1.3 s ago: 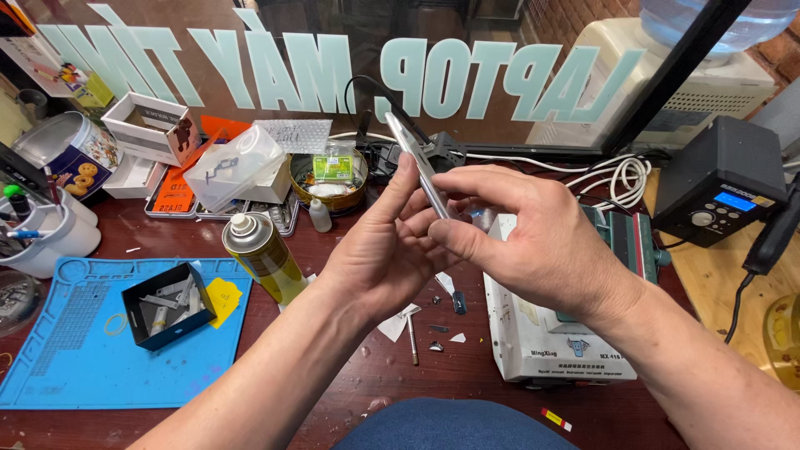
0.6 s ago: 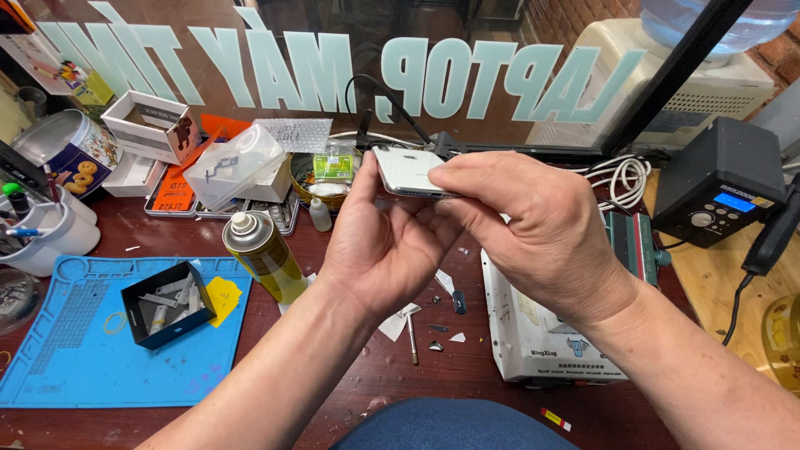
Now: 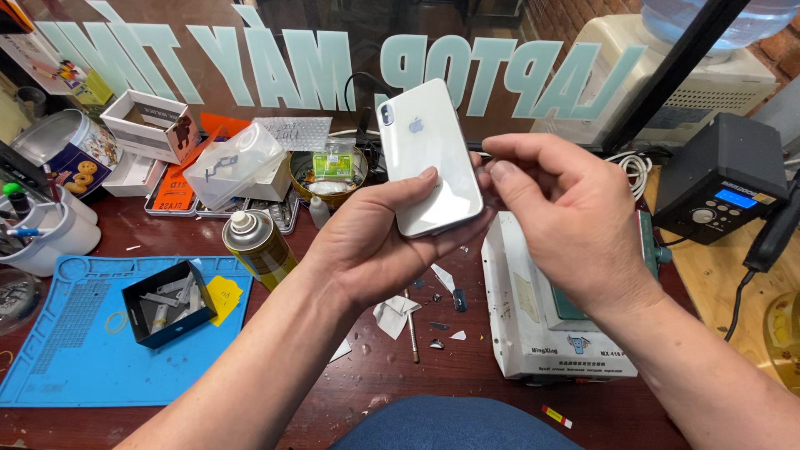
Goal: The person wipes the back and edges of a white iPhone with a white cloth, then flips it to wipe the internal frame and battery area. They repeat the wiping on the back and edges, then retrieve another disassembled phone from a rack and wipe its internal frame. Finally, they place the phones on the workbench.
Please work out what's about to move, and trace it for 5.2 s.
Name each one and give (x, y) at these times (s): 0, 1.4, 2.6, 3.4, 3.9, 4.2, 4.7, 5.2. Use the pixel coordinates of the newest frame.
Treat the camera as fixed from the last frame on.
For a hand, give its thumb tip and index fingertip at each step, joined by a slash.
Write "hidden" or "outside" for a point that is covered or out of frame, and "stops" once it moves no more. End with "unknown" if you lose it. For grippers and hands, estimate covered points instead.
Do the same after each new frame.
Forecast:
white iPhone housing: (429, 157) (461, 181) (454, 190) (461, 195) (474, 204) (494, 212) (489, 207) (479, 175)
left hand: (429, 167)/(463, 157) (478, 224)/(486, 193) (468, 241)/(475, 223) (462, 242)/(466, 228) (470, 252)/(468, 231) (461, 214)/(486, 209) (452, 210)/(480, 204) (441, 185)/(474, 167)
right hand: (499, 169)/(487, 148) (502, 164)/(502, 160) (490, 153)/(498, 128) (490, 163)/(502, 138) (506, 151)/(509, 143) (532, 143)/(527, 145) (529, 138)/(525, 141) (533, 112)/(523, 103)

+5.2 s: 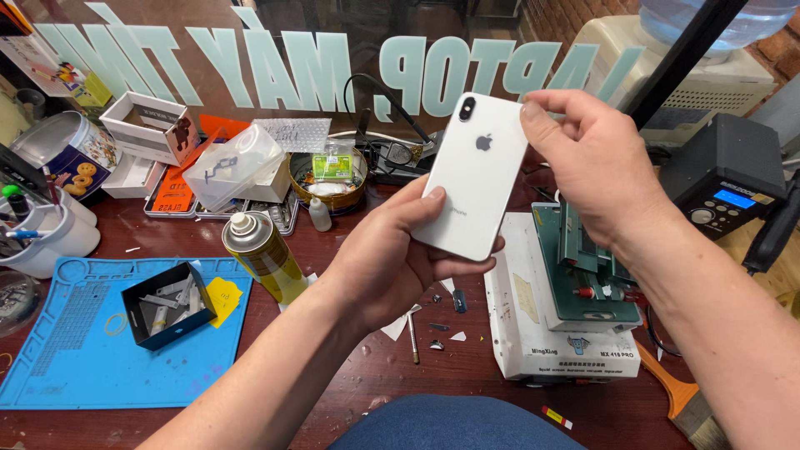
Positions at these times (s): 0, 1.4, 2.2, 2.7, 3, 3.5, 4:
white iPhone housing: (474, 176) (414, 226) (389, 211) (386, 205) (395, 203) (387, 222) (374, 177)
left hand: (436, 186)/(469, 168) (386, 216)/(442, 212) (356, 196)/(415, 204) (353, 186)/(417, 203) (349, 179)/(428, 202) (335, 188)/(391, 201) (316, 145)/(395, 151)
right hand: (527, 114)/(518, 104) (371, 295)/(393, 208) (394, 288)/(413, 199) (382, 285)/(415, 191) (392, 286)/(436, 184) (417, 269)/(425, 238) (398, 271)/(403, 228)

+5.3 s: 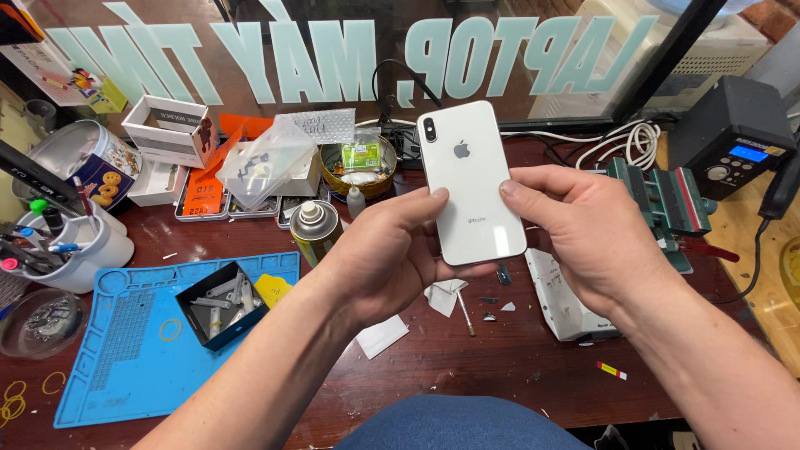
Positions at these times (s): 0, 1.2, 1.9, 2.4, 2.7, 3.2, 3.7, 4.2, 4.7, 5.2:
white iPhone housing: (471, 183) (464, 193) (476, 210) (465, 197) (458, 201) (459, 192) (448, 208) (443, 209) (441, 210) (448, 217)
left hand: (439, 184)/(481, 191) (433, 213)/(458, 205) (485, 228)/(463, 184) (437, 209)/(444, 192) (427, 214)/(437, 205) (428, 209)/(437, 199) (481, 220)/(443, 192) (459, 252)/(409, 175) (458, 258)/(414, 174) (458, 267)/(421, 189)
right hand: (510, 188)/(494, 183) (502, 202)/(487, 196) (483, 221)/(456, 226) (501, 205)/(482, 203) (495, 213)/(481, 208) (491, 220)/(488, 207) (465, 249)/(463, 245) (491, 190)/(496, 173) (496, 189)/(493, 185) (498, 199)/(493, 203)

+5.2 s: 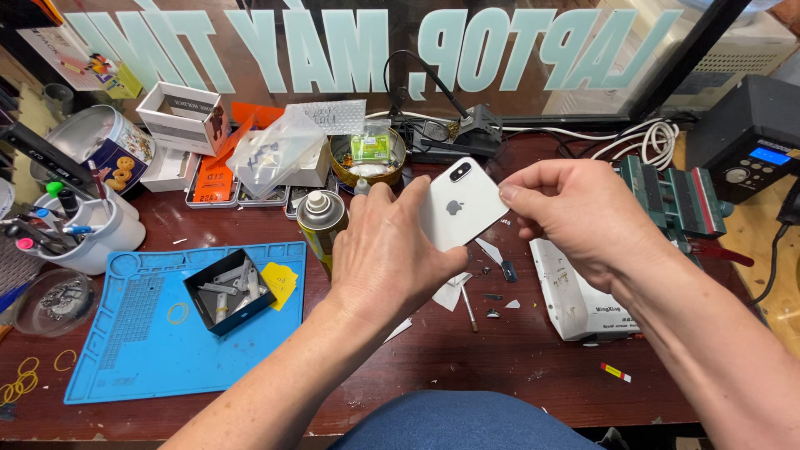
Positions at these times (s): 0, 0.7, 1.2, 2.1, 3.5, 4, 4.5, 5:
white iPhone housing: (450, 210) (361, 268) (254, 272) (227, 243) (263, 237) (295, 249) (295, 242) (281, 225)
small crumpled white cloth: (451, 291) (442, 288) (421, 247) (284, 215) (264, 207) (233, 283) (203, 247) (207, 314)
left hand: (458, 260)/(423, 181) (383, 280)/(343, 262) (242, 243)/(272, 256) (202, 233)/(256, 225) (226, 199)/(290, 197) (264, 208)/(312, 208) (267, 194)/(309, 198) (260, 188)/(299, 183)
right hand: (501, 193)/(496, 197) (440, 280)/(452, 268) (417, 236)/(422, 226) (320, 215)/(315, 201) (299, 193)/(299, 187) (275, 247)/(275, 233) (250, 235)/(228, 225) (251, 300)/(231, 283)

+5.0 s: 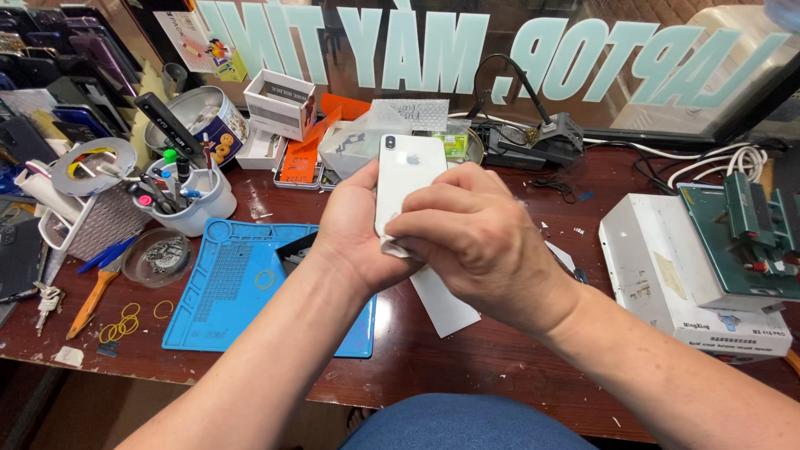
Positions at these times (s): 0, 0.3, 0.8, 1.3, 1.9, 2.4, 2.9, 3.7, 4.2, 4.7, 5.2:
white iPhone housing: (411, 190) (414, 197) (390, 212) (401, 233) (411, 225) (425, 229) (416, 202) (413, 198) (427, 189) (423, 197) (448, 179)
small crumpled white cloth: (395, 245) (389, 252) (416, 240) (394, 223) (453, 188) (396, 183) (466, 180) (386, 256) (394, 177) (416, 154) (458, 146)
left hand: (395, 155)/(438, 152) (398, 162)/(440, 156) (362, 185)/(411, 184) (380, 182)/(426, 194) (388, 177)/(449, 203) (400, 175)/(455, 197) (387, 155)/(451, 176) (401, 153)/(446, 156) (376, 155)/(447, 169) (367, 133)/(441, 197) (474, 181)/(458, 208)
right hand: (406, 247)/(397, 227) (416, 253)/(403, 238) (434, 239)/(429, 224) (395, 215)/(382, 205) (451, 177)/(456, 170) (408, 186)/(412, 172) (470, 188)/(472, 183) (403, 253)/(400, 241) (395, 173)/(395, 167) (399, 159)/(401, 150) (483, 162)/(474, 150)

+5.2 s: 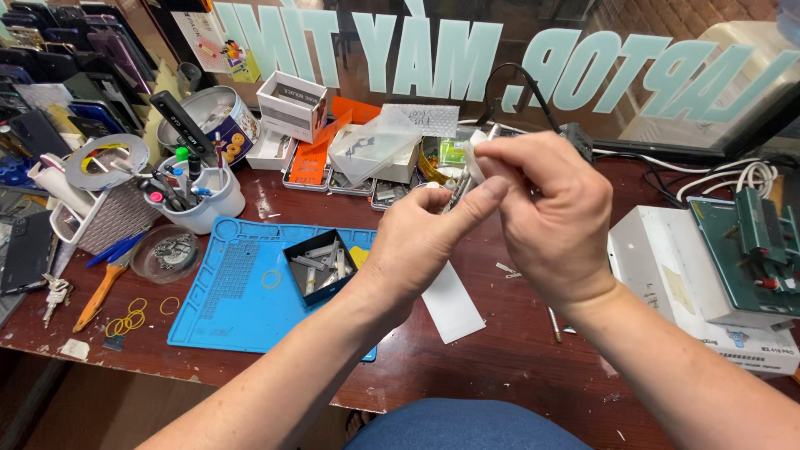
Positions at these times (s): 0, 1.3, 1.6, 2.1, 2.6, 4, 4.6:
white iPhone housing: (465, 188) (494, 163) (494, 167) (491, 198) (468, 230) (484, 221) (482, 221)
small crumpled white cloth: (476, 155) (533, 171) (547, 160) (528, 175) (510, 199) (522, 193) (523, 192)
left hand: (493, 191)/(473, 216) (516, 214)/(445, 132) (514, 225)/(452, 139) (494, 206)/(444, 168) (463, 204)/(459, 172) (494, 262)/(486, 232) (482, 264)/(482, 232)
right hand: (501, 171)/(493, 160) (541, 169)/(542, 158) (555, 150)/(555, 143) (534, 167)/(547, 155) (520, 186)/(528, 175) (533, 180)/(539, 175) (530, 183)/(539, 175)

